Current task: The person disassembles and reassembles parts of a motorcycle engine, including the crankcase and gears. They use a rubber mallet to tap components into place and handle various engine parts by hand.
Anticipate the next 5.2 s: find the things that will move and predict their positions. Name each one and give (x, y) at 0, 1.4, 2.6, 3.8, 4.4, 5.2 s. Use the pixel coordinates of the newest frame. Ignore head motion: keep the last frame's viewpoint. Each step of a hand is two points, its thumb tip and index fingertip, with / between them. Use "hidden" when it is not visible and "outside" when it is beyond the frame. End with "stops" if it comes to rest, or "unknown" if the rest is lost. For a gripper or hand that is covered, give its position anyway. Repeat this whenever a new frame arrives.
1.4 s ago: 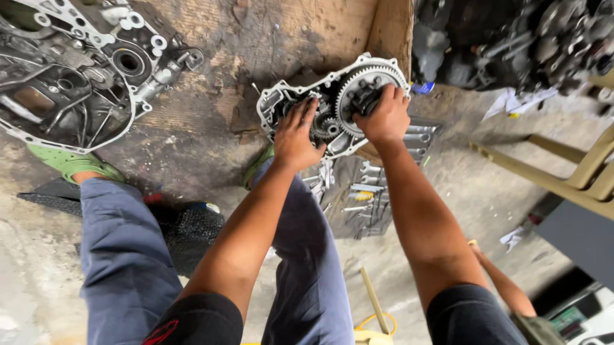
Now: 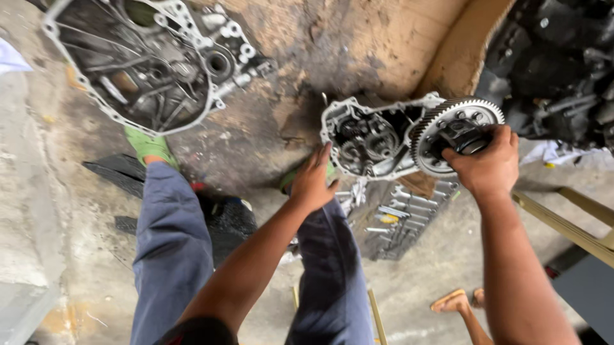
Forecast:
large differential ring gear: (458, 137) outside stops
ribbed aluminium bell housing half: (149, 65) (149, 65) (166, 62) (168, 70) (176, 82) (195, 68)
left hand: (336, 182)/(326, 143) (180, 164)/(177, 152) (183, 141)/(171, 128) (186, 145)/(179, 124) (104, 108)/(133, 113) (126, 128)/(177, 123)

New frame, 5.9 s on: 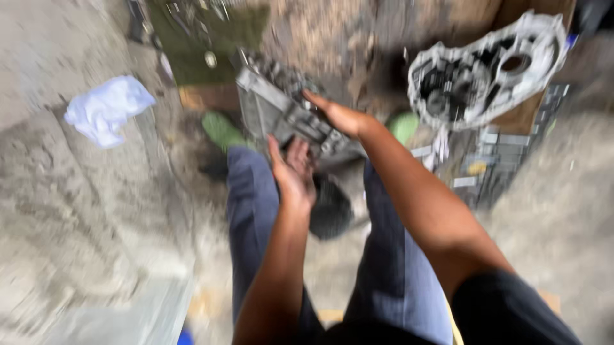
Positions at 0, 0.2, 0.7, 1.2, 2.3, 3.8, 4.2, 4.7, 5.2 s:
ribbed aluminium bell housing half: (286, 107) (303, 73) (341, 38) (361, 83) (301, 90) (388, 145) (456, 128) (464, 100) (469, 103)
left hand: (270, 140)/(304, 135) (296, 103)/(325, 98) (345, 61)/(353, 81) (288, 120)/(299, 121) (298, 128)/(280, 112) (345, 173)/(312, 126) (359, 145)/(378, 135) (360, 136)/(386, 123) (371, 134)/(401, 128)
right hand: (309, 93)/(302, 105) (334, 53)/(343, 54) (350, 38)/(388, 48) (395, 93)/(418, 93) (363, 165)/(361, 161) (475, 120)/(452, 110) outside/(598, 97) outside outside

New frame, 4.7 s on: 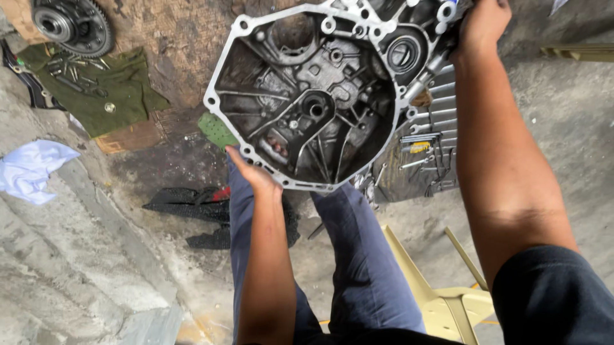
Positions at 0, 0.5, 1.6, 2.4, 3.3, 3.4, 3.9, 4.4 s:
left hand: (224, 152)/(250, 134) (228, 149)/(263, 136) (244, 137)/(270, 127) (237, 95)/(241, 99) (246, 106)/(249, 125) (247, 109)/(250, 126) (257, 118)/(257, 131) (260, 110)/(262, 123)
right hand: outside outside outside (446, 4)/(441, 16) (440, 3)/(437, 18) (445, 1)/(441, 18) (446, 9)/(437, 34) (449, 18)/(443, 41)

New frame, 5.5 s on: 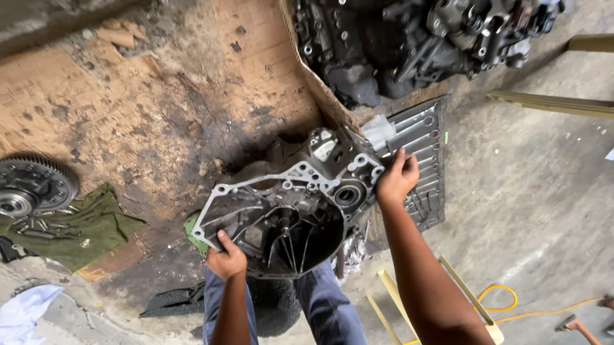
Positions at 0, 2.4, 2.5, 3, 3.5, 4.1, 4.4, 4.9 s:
ribbed aluminium bell housing half: (286, 218) (275, 157) (289, 186) (314, 196) (307, 193) (302, 199) (301, 211) (303, 201)
left hand: (221, 230)/(221, 233) (200, 163)/(190, 166) (215, 158)/(199, 154) (245, 197)/(216, 181) (235, 186)/(206, 172) (234, 193)/(202, 183) (222, 209)/(205, 196) (225, 213)/(208, 197)

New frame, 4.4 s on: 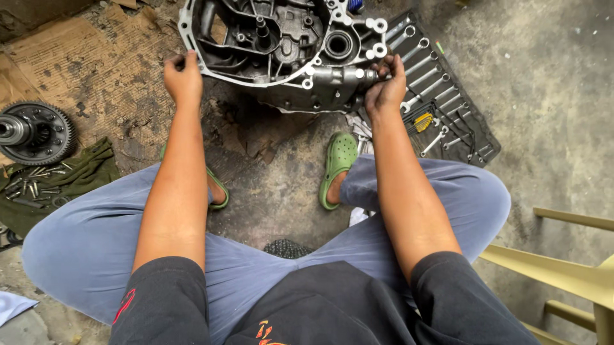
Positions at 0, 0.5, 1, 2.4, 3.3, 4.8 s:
ribbed aluminium bell housing half: (278, 38) (279, 33) (288, 32) (300, 41) (268, 40) (210, 48)
aluminium gear case half with gear shafts: (302, 101) (302, 101) (302, 101) (302, 101) (302, 101) (282, 56)
left hand: (195, 31)/(181, 39) (196, 29)/(183, 33) (212, 26)/(183, 33) (230, 27)/(202, 7) (197, 68)/(170, 53) (203, 121)/(185, 128)
right hand: (401, 49)/(389, 54) (398, 53)/(390, 59) (409, 50)/(397, 53) (415, 51)/(414, 57) (386, 13)/(389, 26) outside

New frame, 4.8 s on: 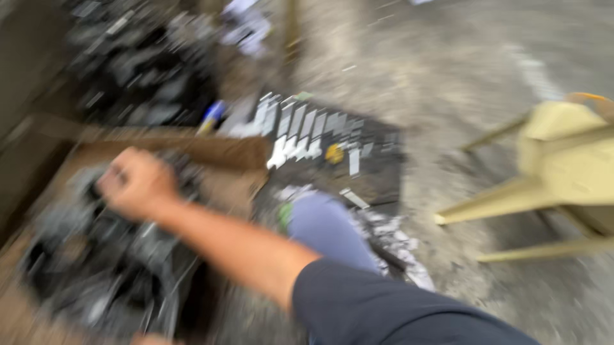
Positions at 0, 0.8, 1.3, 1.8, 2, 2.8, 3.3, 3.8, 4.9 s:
ribbed aluminium bell housing half: (101, 264) (117, 267) (125, 289) outside outside outside outside outside outside
aluminium gear case half with gear shafts: (178, 206) (194, 219) (212, 231) (139, 281) (141, 281) (129, 286) (149, 288) (125, 335) outside
left hand: (143, 316)/(129, 337) (181, 236)/(143, 260) (192, 263)/(155, 285) outside outside (25, 343)/outside outside outside outside
right hand: (100, 171)/(114, 164) (193, 131)/(189, 134) (176, 174)/(156, 183) (65, 257)/(55, 269) (65, 254)/(50, 269) (163, 224)/(151, 240) (164, 234)/(144, 259) (157, 239)/(139, 267) outside

